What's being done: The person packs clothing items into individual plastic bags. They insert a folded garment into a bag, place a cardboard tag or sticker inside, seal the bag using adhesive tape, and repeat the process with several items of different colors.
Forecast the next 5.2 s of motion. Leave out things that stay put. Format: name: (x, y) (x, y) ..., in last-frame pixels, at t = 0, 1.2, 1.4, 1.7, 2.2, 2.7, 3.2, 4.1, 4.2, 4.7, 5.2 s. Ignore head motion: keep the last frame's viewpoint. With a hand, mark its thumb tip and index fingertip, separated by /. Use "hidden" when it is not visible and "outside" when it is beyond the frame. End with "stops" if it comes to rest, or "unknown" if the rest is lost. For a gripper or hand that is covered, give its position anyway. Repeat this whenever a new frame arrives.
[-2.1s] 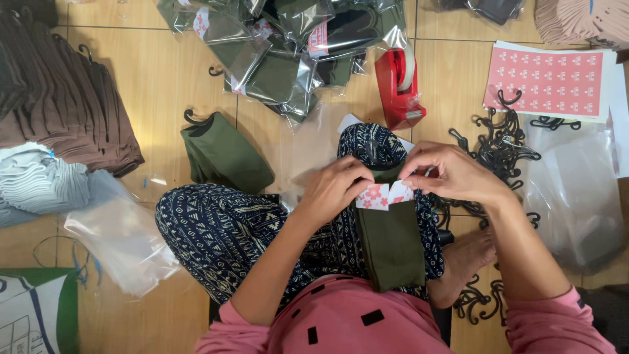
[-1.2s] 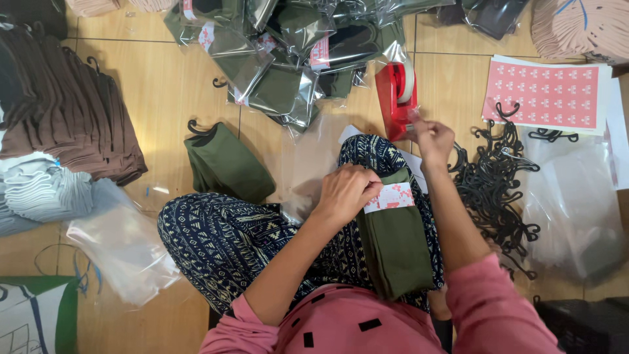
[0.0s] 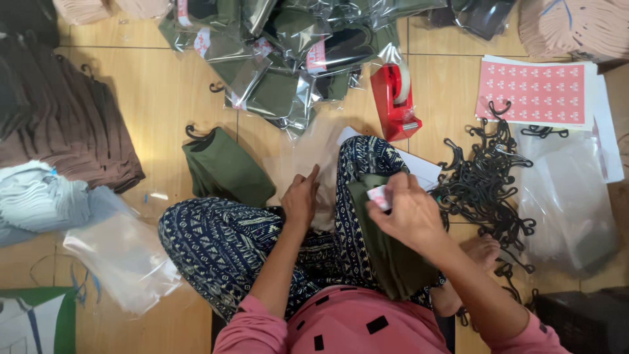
olive green socks with hook: (398, 234) (419, 190) (431, 211) (421, 230) (387, 200) (359, 176) (328, 169) (414, 217) (417, 220) (401, 165) (403, 125)
pink paper label band: (379, 197) (412, 180) (425, 202) (411, 217) (372, 189) (336, 155) (291, 152) (413, 228) (416, 229) (366, 165) (354, 158)
clear plastic bag: (313, 167) (333, 163) (322, 167) (333, 175) (336, 156) (336, 153) (322, 168) (408, 214) (411, 215) (397, 165) (417, 120)
left hand: (318, 184)/(318, 165) (334, 179)/(308, 151) (311, 172)/(300, 148) (334, 185)/(310, 145) (356, 176)/(341, 152) (377, 191)/(360, 173) (372, 199)/(359, 186) (390, 217)/(381, 206) (396, 223)/(383, 201) (291, 168)/(297, 168) (306, 183)/(312, 178)
right hand: (371, 208)/(392, 190) (417, 187)/(444, 144) (438, 206)/(454, 157) (421, 215)/(418, 167) (385, 199)/(398, 190) (382, 195)/(401, 162) (395, 210)/(391, 157) (388, 204)/(390, 200) (393, 193)/(393, 189) (507, 118)/(498, 105) (471, 121)/(483, 130)

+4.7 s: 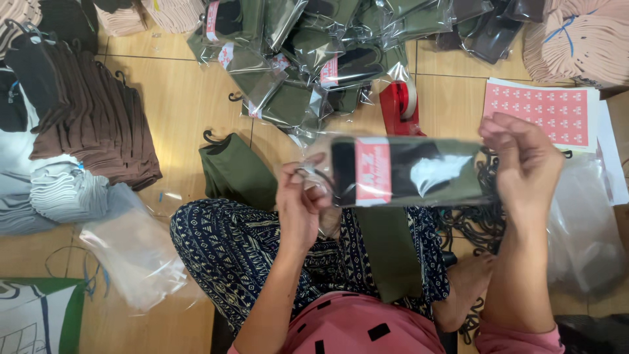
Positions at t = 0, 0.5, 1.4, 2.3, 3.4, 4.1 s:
olive green socks with hook: (405, 172) (407, 136) (370, 159) (384, 166) hidden hidden
pink paper label band: (372, 171) (361, 165) (368, 130) (387, 133) hidden hidden
clear plastic bag: (401, 172) (420, 131) (369, 164) (384, 170) hidden hidden
pink paper label band: hidden hidden hidden hidden (413, 161) (402, 204)
left hand: (302, 172)/(307, 172) (315, 188)/(321, 183) (353, 191)/(347, 202) (366, 194)/(356, 199) (374, 202)/(366, 188) (350, 206)/(352, 192)
right hand: (505, 132)/(496, 120) (471, 133)/(482, 141) (398, 187)/(397, 192) (422, 162)/(419, 158) (431, 175)/(433, 172) (420, 200)/(415, 188)

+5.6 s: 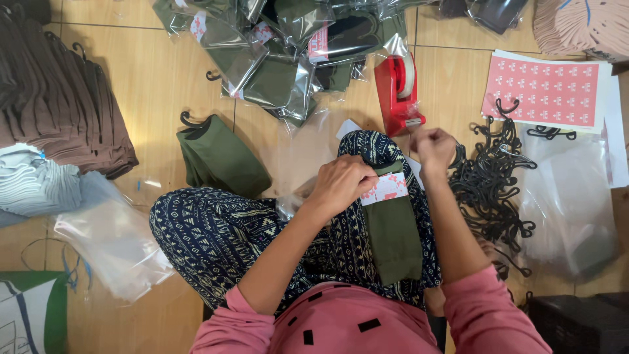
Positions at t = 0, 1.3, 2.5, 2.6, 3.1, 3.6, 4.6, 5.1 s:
olive green socks with hook: (391, 224) (420, 202) (414, 223) (408, 220) (361, 191) (345, 163) (405, 221) (371, 172)
pink paper label band: (384, 188) (408, 166) (407, 208) (397, 211) (342, 172) (320, 140) (393, 225) (334, 172)
clear plastic bag: hidden (313, 162) (326, 161) (330, 164) (315, 135) (329, 146) (396, 216) (366, 172)
left hand: (369, 179)/(360, 189) (312, 176)/(318, 165) (319, 168)/(309, 144) (333, 175)/(321, 143) (331, 165)/(315, 152) (367, 176)/(348, 161) (368, 193)/(362, 182) (267, 180)/(270, 178)
right hand: (418, 130)/(411, 135) (406, 176)/(414, 156) (412, 210)/(416, 169) (402, 213)/(403, 165) (366, 210)/(378, 220) (382, 198)/(385, 155) (376, 197)/(379, 190) (435, 156)/(439, 133)

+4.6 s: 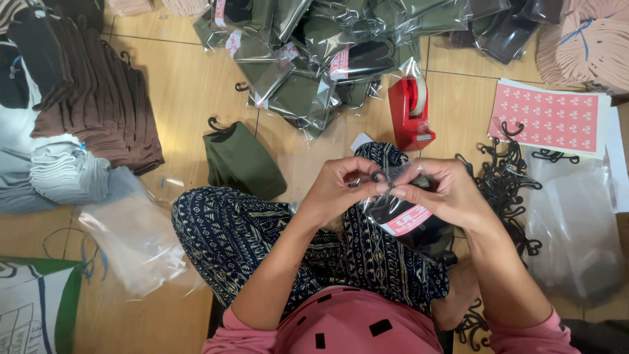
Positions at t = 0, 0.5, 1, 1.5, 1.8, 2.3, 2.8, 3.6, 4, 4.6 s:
olive green socks with hook: (418, 218) (386, 176) (376, 165) (399, 165) (381, 153) (379, 157) (384, 156) (450, 46) hidden hidden
pink paper label band: (407, 219) (352, 174) (344, 182) (397, 193) (389, 156) (383, 124) (389, 124) (393, 61) hidden hidden
clear plastic bag: (411, 211) (381, 176) (376, 165) (400, 155) (381, 155) (379, 160) (384, 162) (453, 43) hidden hidden
olive green socks with hook: (243, 160) (243, 160) (243, 160) (243, 160) (243, 160) (243, 160) (243, 160) (246, 161) (334, 166) (398, 208)
olive green socks with hook: hidden hidden hidden hidden hidden hidden hidden hidden (323, 147) (384, 153)
left hand: (386, 188)/(380, 180) (291, 176)/(293, 176) (302, 200)/(302, 201) (375, 137)/(373, 128) (361, 180)/(355, 187) (362, 187)/(354, 197) (366, 183)/(362, 190) (242, 152)/(192, 162) (351, 181)/(319, 140) (359, 150)/(373, 134)
right hand: (392, 194)/(395, 188) (445, 165)/(450, 144) (420, 159)/(434, 122) (431, 137)/(415, 132) (408, 181)/(414, 181) (417, 128)/(420, 128) (406, 162)/(405, 165) (489, 68)/(479, 29) (344, 169)/(354, 100) (405, 208)/(418, 182)

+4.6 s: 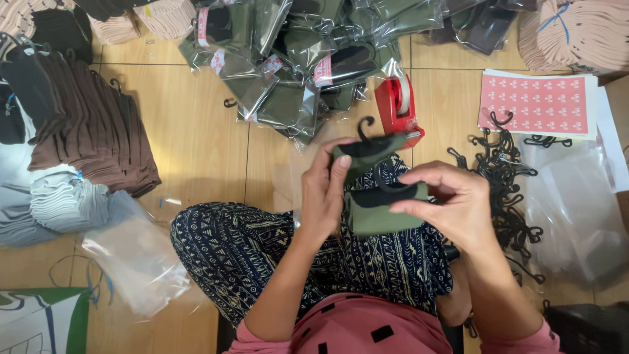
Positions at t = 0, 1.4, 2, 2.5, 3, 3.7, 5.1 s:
olive green socks with hook: (386, 208) (393, 235) (399, 244) (396, 233) (396, 240) (402, 230) (439, 193)
olive green socks with hook: (366, 155) (390, 240) stops
pink paper label band: hidden (419, 180) (403, 146) (388, 202) (385, 200) (392, 194) (429, 162)
left hand: (340, 155)/(353, 138) (368, 190)/(362, 181) (380, 205)/(377, 193) (361, 193)/(371, 191) (376, 185)/(374, 189) (377, 191)/(374, 192) (310, 198)/(335, 187)
right hand: (392, 208)/(402, 181) (424, 175)/(426, 175) (435, 163)/(434, 157) (416, 202)/(408, 190) (398, 192)/(393, 192) (409, 149)/(411, 150) (444, 160)/(446, 113)

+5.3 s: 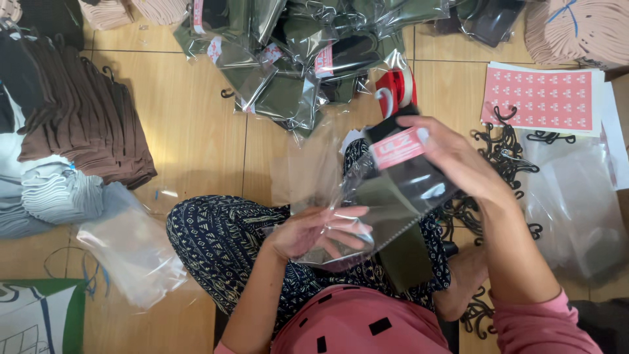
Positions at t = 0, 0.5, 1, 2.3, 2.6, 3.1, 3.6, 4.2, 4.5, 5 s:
olive green socks with hook: (413, 162) (411, 183) (417, 203) (364, 188) (370, 187) (363, 182) (353, 162) (338, 156) (344, 166) (412, 206)
pink paper label band: (398, 148) (408, 169) (407, 195) (336, 164) (356, 164) (347, 156) (325, 141) (303, 138) (316, 140) (404, 205)
clear plastic bag: (359, 216) (339, 169) (338, 165) (312, 136) (337, 157) (326, 129) (340, 151) (329, 151) (339, 161) (405, 200)
left hand: (333, 212)/(365, 211) (347, 172)/(319, 144) (339, 167)/(322, 139) (318, 141)/(319, 141) (354, 154)/(341, 143) (344, 148)/(326, 123) (363, 164)/(350, 157) (386, 182)/(369, 167) (382, 195)/(372, 185) (375, 176)/(368, 168)
right hand: (420, 139)/(397, 125) (413, 175)/(446, 126) (416, 194)/(406, 156) (391, 215)/(396, 177) (383, 180)/(388, 180) (381, 192)/(375, 193) (399, 188)/(389, 150) (381, 181)/(391, 147) (437, 141)/(427, 145) (384, 173)/(386, 163)

